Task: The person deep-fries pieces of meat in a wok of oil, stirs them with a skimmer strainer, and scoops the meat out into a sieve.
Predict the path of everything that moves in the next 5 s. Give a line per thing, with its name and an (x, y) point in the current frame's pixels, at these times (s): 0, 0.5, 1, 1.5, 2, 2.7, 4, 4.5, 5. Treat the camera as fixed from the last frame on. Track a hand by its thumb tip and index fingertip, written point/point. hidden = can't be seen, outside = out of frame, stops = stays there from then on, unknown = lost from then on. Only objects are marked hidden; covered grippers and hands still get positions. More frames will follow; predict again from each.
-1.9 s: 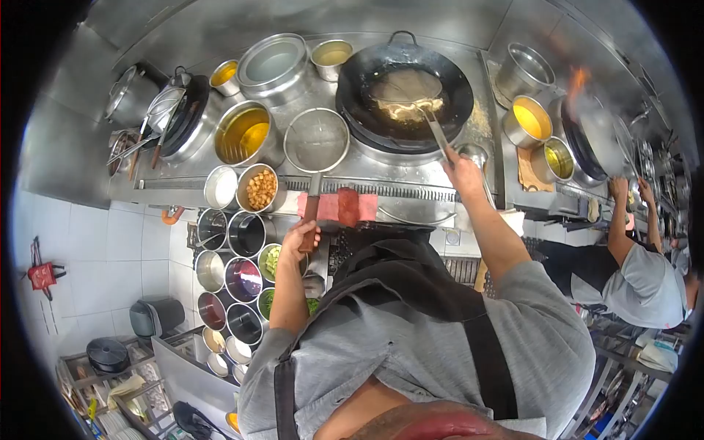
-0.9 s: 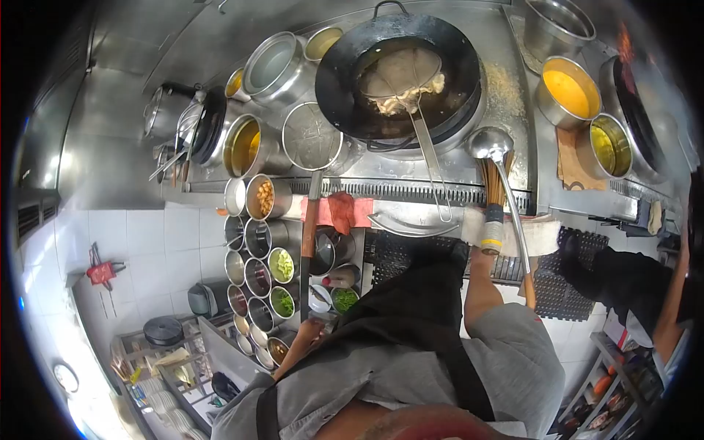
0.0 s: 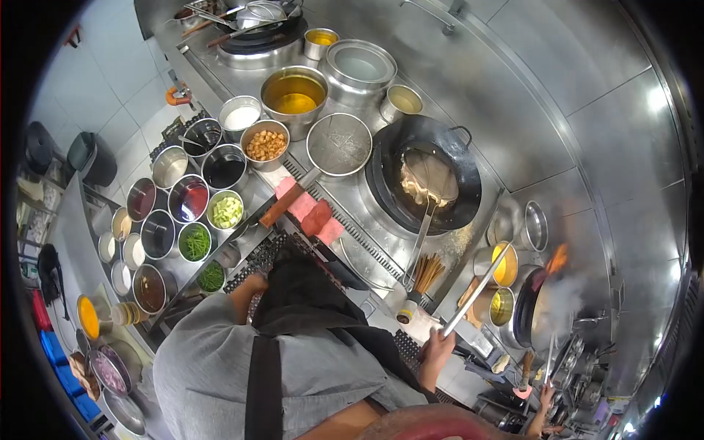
metal-handled mesh skimmer: (432, 178) (432, 178) (432, 178) (432, 178) (432, 178) (441, 160) (424, 150) (427, 144) (443, 172)
long steel ladle with wooden grip: (506, 220) (370, 62) (367, 59) (395, 129) (473, 285) (470, 312) (474, 231) (484, 228) (455, 260)
left hand: (264, 288)/(261, 289) (239, 284)/(239, 285) (233, 292)/(233, 294) (248, 278)/(249, 274) (405, 270)/(405, 262) (395, 213)/(392, 201) (352, 211)/(354, 204) (368, 225)/(371, 219) (412, 254)/(410, 253)
right hand: (433, 329)/(437, 332) (369, 111)/(372, 105) (354, 110)/(356, 106) (396, 258)/(393, 243) (418, 400)/(421, 390) (414, 404)/(414, 398) (443, 337)/(442, 328) (436, 296)/(454, 285) (401, 339)/(414, 329)

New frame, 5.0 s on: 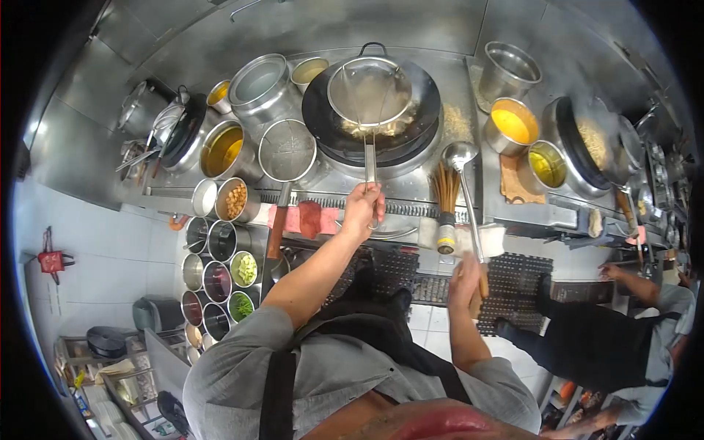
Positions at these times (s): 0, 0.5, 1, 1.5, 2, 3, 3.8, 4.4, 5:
metal-handled mesh skimmer: (370, 93) (372, 96) (377, 104) (380, 101) (380, 101) (384, 96) (388, 100) stops
left hand: (379, 188)/(378, 188) (384, 194)/(386, 193) (407, 196)/(412, 203) (410, 215)/(416, 231) (407, 214)/(415, 230) (405, 219)/(408, 232) (398, 220)/(405, 232) (393, 222)/(399, 233) (387, 224)/(393, 234)
right hand: (456, 272)/(460, 254) (428, 263)/(430, 249) (444, 366)/(443, 367) (452, 352)/(448, 350) (454, 375)/(450, 375) (464, 365)/(459, 366) (459, 377)/(456, 376) (464, 380)/(460, 379) (453, 363)/(451, 362)

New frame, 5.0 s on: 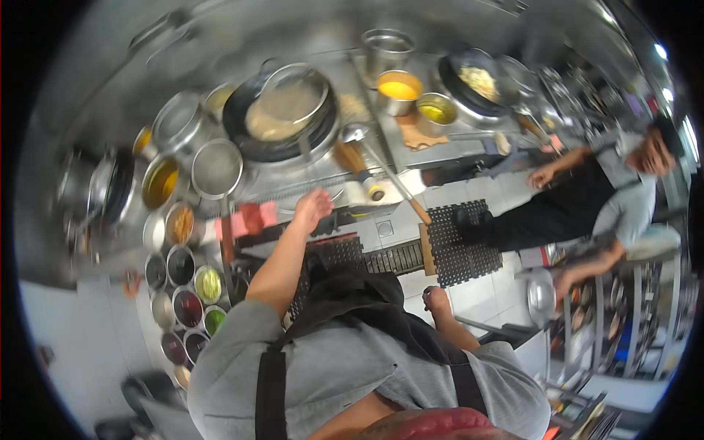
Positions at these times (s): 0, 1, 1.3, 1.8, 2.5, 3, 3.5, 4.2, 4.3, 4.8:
metal-handled mesh skimmer: (295, 96) (293, 88) (295, 87) (293, 87) (289, 63) (292, 68) (253, 95) (242, 97) (235, 96) (192, 142)
wooden-handled mesh sieve: (218, 170) (218, 170) (218, 170) (218, 170) (218, 170) (218, 170) (209, 169) (205, 142) (205, 145) (204, 173)
batch of pale meat strips: hidden (273, 118) (273, 118) (273, 118) (273, 118) (273, 118) (247, 110) (238, 117) (233, 118) (206, 168)
left hand: (316, 188)/(324, 194) (321, 191)/(326, 198) (322, 194)/(325, 201) (331, 187)/(333, 195) (249, 225)/(252, 226) (229, 241)/(222, 241) (224, 227)/(223, 227) (212, 204)/(210, 204) (213, 207)/(211, 206) (214, 231)/(214, 230)
right hand: (426, 295)/(424, 297) (387, 270)/(386, 270) (356, 240)/(356, 239) (321, 177)/(326, 177) (340, 116)/(337, 109) (346, 127)/(345, 119) (296, 136)/(296, 130) (299, 142)/(299, 136) (298, 142)/(297, 136) (282, 169)/(275, 158)

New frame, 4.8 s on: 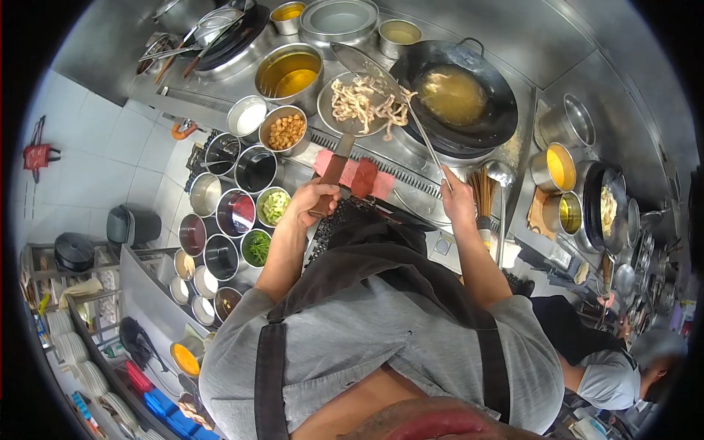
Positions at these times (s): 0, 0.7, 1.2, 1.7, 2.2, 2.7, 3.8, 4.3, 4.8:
metal-handled mesh skimmer: (371, 71) (460, 85) (419, 52) (457, 73) (411, 76) (467, 69) (536, 102) (533, 102) (520, 96)
small clump of meat strips: hidden hidden hidden hidden (398, 132) (398, 132) (400, 152) (436, 85) (452, 98)
left hand: (336, 187)/(336, 184) (338, 183)/(340, 180) (342, 185)/(343, 183) (343, 185)/(344, 183) (340, 187)/(344, 183) (332, 182)/(335, 180) (392, 145)/(385, 142) (439, 73)/(428, 61) (317, 134)/(310, 147)
right hand: (445, 181)/(446, 164) (485, 174)/(485, 165) (487, 174)/(486, 159) (499, 190)/(500, 176) (471, 207)/(470, 191) (494, 194)/(498, 180) (537, 217)/(540, 208) (529, 209)/(530, 200) (520, 213)/(526, 200)

